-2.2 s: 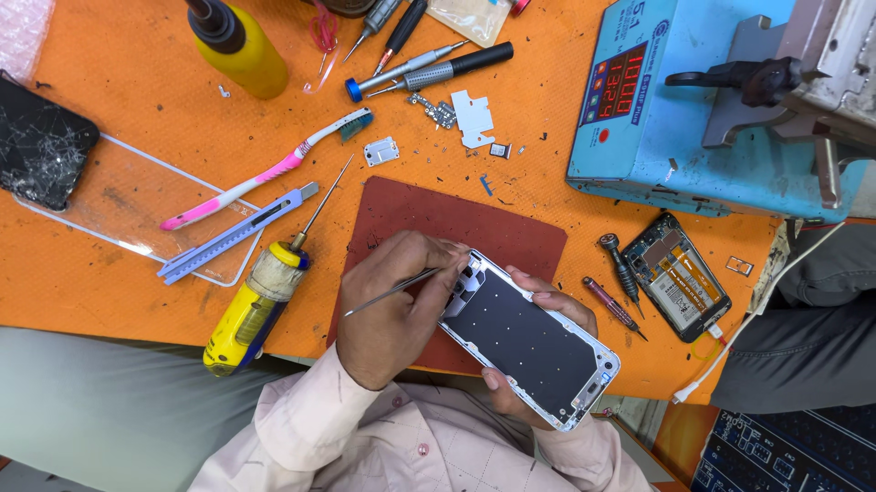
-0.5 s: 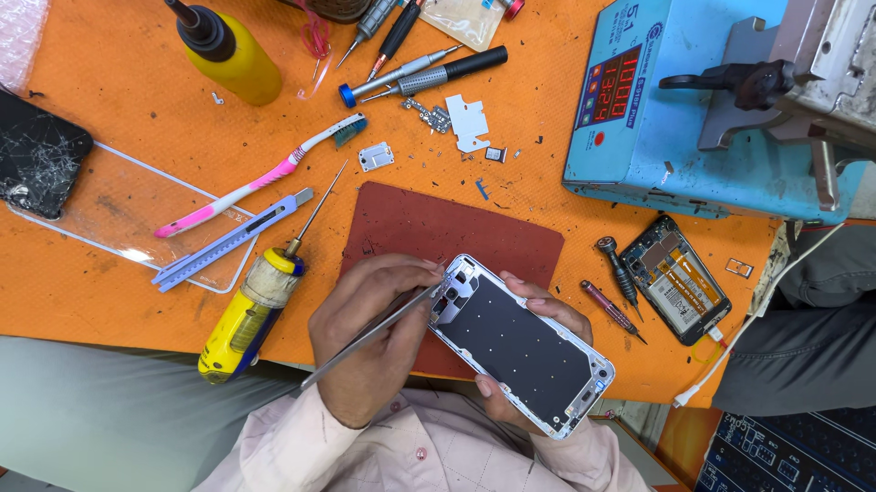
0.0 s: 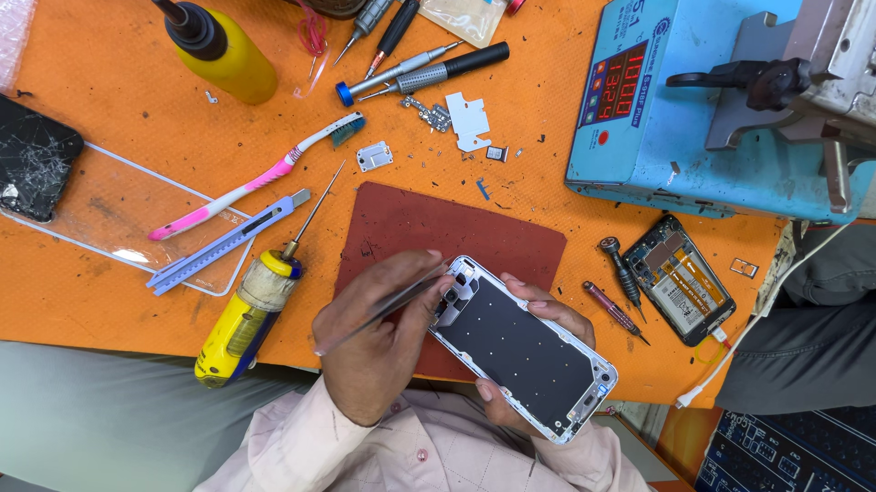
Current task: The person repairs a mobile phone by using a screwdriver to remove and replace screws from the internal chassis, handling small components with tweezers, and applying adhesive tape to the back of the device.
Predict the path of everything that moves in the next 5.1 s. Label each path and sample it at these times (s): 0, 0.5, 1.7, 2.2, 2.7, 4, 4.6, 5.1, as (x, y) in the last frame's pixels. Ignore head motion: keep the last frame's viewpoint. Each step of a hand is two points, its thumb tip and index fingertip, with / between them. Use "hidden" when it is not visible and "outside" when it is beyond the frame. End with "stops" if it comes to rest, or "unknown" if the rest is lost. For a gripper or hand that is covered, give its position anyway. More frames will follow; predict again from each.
white phone housing with black inner panel: (523, 348) (525, 348) (522, 350) (509, 360) (509, 364) (516, 364) (551, 428) (529, 368)
silver metal tweezers: (383, 313) (394, 311) (406, 290) (403, 270) (376, 282) stops
left hand: (438, 285)/(423, 255) (444, 275)/(439, 261) (452, 269)/(446, 261) (375, 322)/(343, 333) (448, 277)/(459, 247) (430, 299)/(439, 266) outside/(537, 480) outside
right hand: (475, 380)/(531, 307) (475, 378)/(529, 306) (474, 377)/(528, 306) (465, 381)/(524, 324) (460, 389)/(519, 329) (467, 385)/(530, 326) outside/(522, 314) (521, 394)/(539, 381)

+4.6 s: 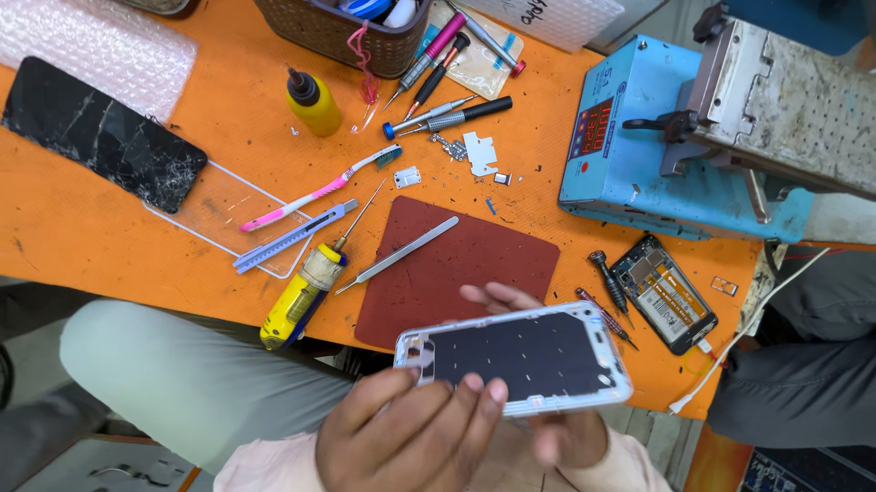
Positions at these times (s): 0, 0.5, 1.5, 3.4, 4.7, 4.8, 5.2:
white phone housing with black inner panel: (512, 359) (506, 336) (469, 337) (496, 368) (468, 365) (473, 364) (483, 352)
left hand: (464, 402)/(493, 380) (466, 405)/(490, 385) (289, 377)/(269, 369) outside (92, 346)/(67, 332) (46, 385)/(12, 382) (210, 330)/(187, 312)
right hand: (545, 420)/(501, 293) (512, 389)/(525, 370) (486, 351)/(474, 338) (506, 387)/(500, 371) (479, 381)/(470, 369) (481, 380)/(470, 370) (496, 371)/(482, 357)

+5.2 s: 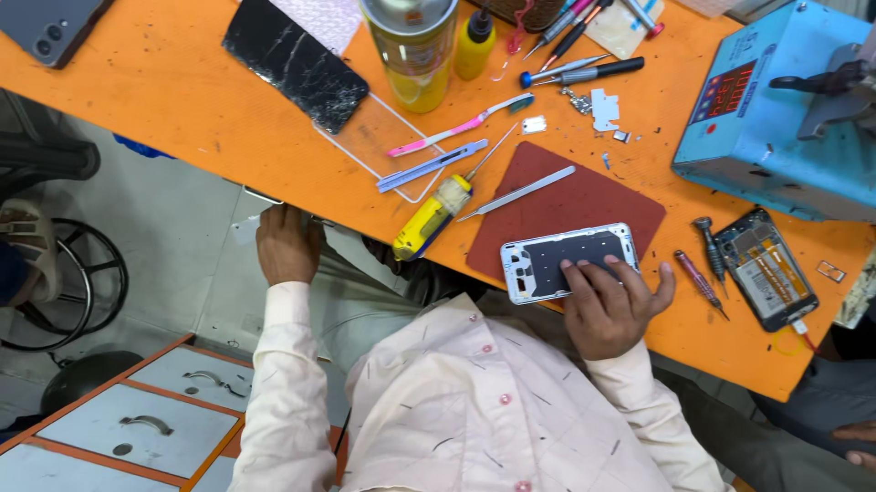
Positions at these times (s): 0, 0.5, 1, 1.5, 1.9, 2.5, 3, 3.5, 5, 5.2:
white phone housing with black inner panel: (569, 264) (565, 266) (570, 265) (572, 265) (567, 262) (566, 263) (563, 264) (560, 247) stops
wooden desk drawer: (281, 205) (244, 200) (232, 232) stops
white cleaning cloth piece: hidden hidden hidden hidden hidden (322, 241) (474, 239) (520, 233) (567, 268) (579, 253)
left hand: (313, 226)/(298, 204) (300, 234)/(285, 219) (263, 292)/(255, 282) (339, 254)/(336, 263) (338, 260)/(340, 269) (327, 272)/(323, 257) (441, 256)/(449, 242) (516, 246)/(522, 231) (562, 275)/(561, 250) (531, 277)/(535, 250)
right hand: (580, 284)/(568, 268) (576, 285)/(565, 270) (583, 283)/(568, 268) (586, 279)/(570, 267) (584, 282)/(568, 264) (575, 282)/(570, 265) (588, 258)/(563, 236) (568, 259)/(569, 243) (579, 276)/(566, 274) (600, 266)/(582, 252)

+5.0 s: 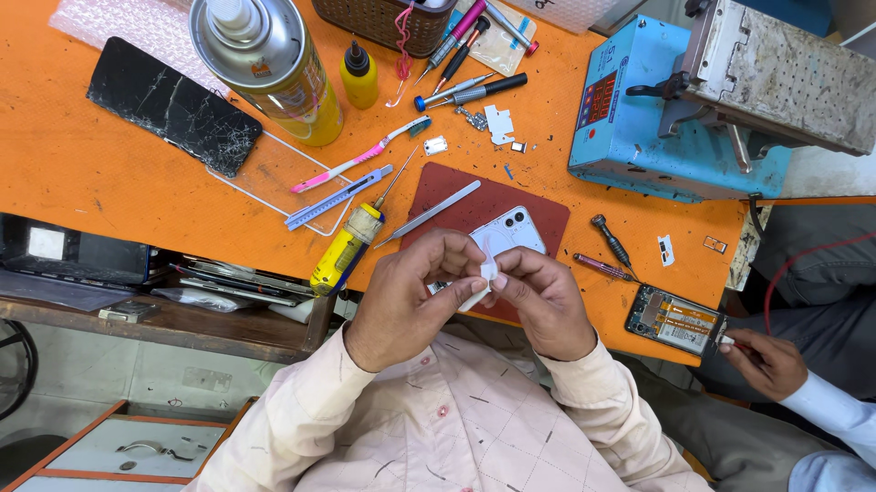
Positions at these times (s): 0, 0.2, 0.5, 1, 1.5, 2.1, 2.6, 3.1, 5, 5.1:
white phone housing with black inner panel: (487, 249) (487, 249) (487, 249) (487, 249) (487, 249) (487, 249) (487, 249) (473, 270) (492, 276) (494, 279)
wooden desk drawer: (140, 290) (140, 290) (140, 290) (140, 290) (158, 265) hidden hidden hidden hidden hidden
white cleaning cloth piece: (485, 273) (493, 258) (537, 251) (536, 248) (521, 236) (488, 298) (475, 307) (411, 271) (199, 17) (204, 22)
white cleaning cloth piece: hidden (468, 276) (276, 303) (271, 292) hidden hidden hidden hidden hidden hidden
left hand: (477, 283)/(473, 258) (448, 290)/(448, 263) (253, 313)/(250, 300) (205, 340)/(88, 323) (226, 276)/(132, 239) (452, 333)/(448, 276) (469, 302)/(476, 289) (399, 283)/(404, 264) (238, 76)/(251, 40) (232, 77)/(244, 40)
right hand: (499, 278)/(487, 277) (516, 265)/(499, 254) (567, 254)/(552, 246) (571, 251)/(558, 244) (557, 238)/(542, 230) (528, 291)/(517, 283) (486, 307)/(492, 290) (470, 290)/(456, 241) (490, 304)/(479, 286) (489, 305)/(479, 288)

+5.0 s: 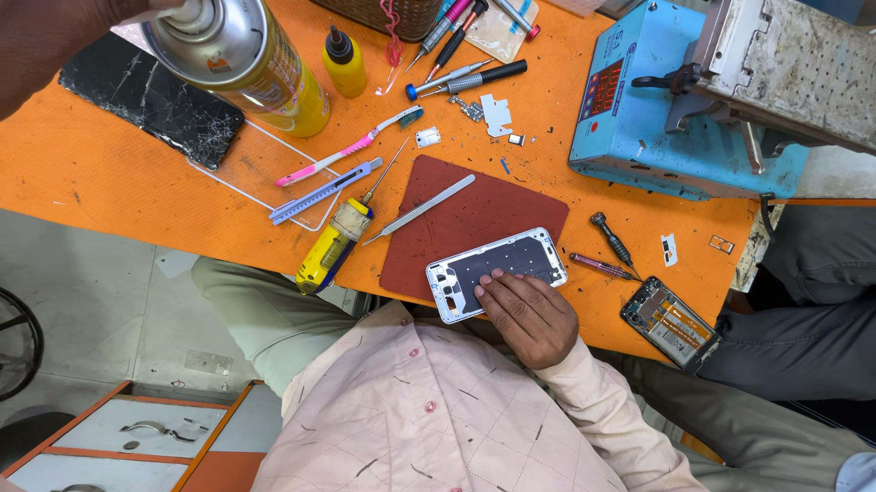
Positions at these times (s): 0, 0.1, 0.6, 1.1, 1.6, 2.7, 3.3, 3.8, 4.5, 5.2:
white cleaning cloth piece: (167, 11) (174, 16) (450, 264) hidden hidden (438, 265) (481, 244) (514, 228) hidden hidden
left hand: (216, 75)/(227, 36) (209, 75)/(219, 36) (431, 284)/(444, 262) (501, 235)/(506, 234) (482, 246)/(480, 245) (433, 265)/(439, 257) (522, 222)/(524, 225) (517, 229)/(519, 223) (514, 221)/(518, 221) (431, 259)/(423, 263)

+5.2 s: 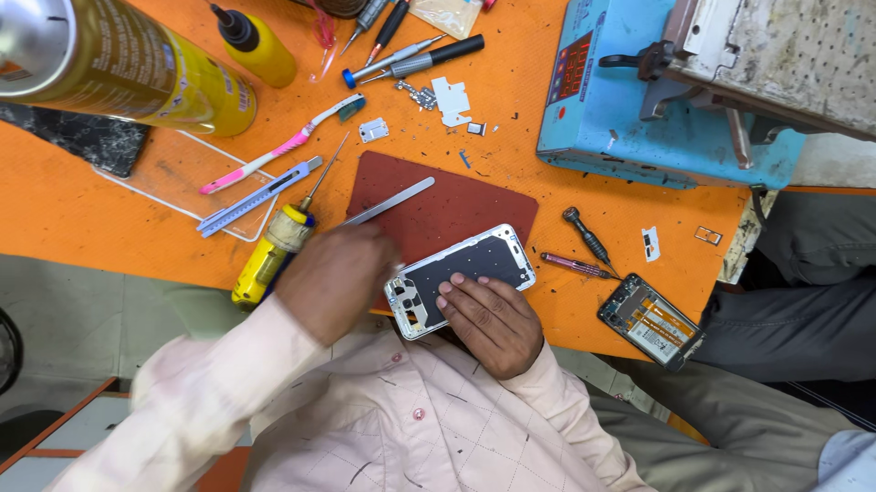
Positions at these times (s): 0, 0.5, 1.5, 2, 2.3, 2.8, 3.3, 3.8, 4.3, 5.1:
white phone housing with black inner panel: (460, 282) (452, 269) (481, 321) (432, 330) (439, 326) stops
white cleaning cloth piece: hidden hidden (366, 308) outside outside outside (248, 188) (382, 266) (402, 253) (393, 254)
left hand: (389, 270)/(380, 274) (446, 337)/(439, 309) (365, 324)/(377, 300) outside outside (4, 89)/(11, 56) outside (381, 269)/(387, 260) (398, 256)/(403, 250) (401, 257)/(403, 246)
right hand: (455, 314)/(443, 297) (464, 295)/(456, 278) (468, 333)/(466, 311) (435, 342)/(421, 320) (439, 338)/(425, 320) (440, 333)/(426, 314) (437, 343)/(421, 325) stops

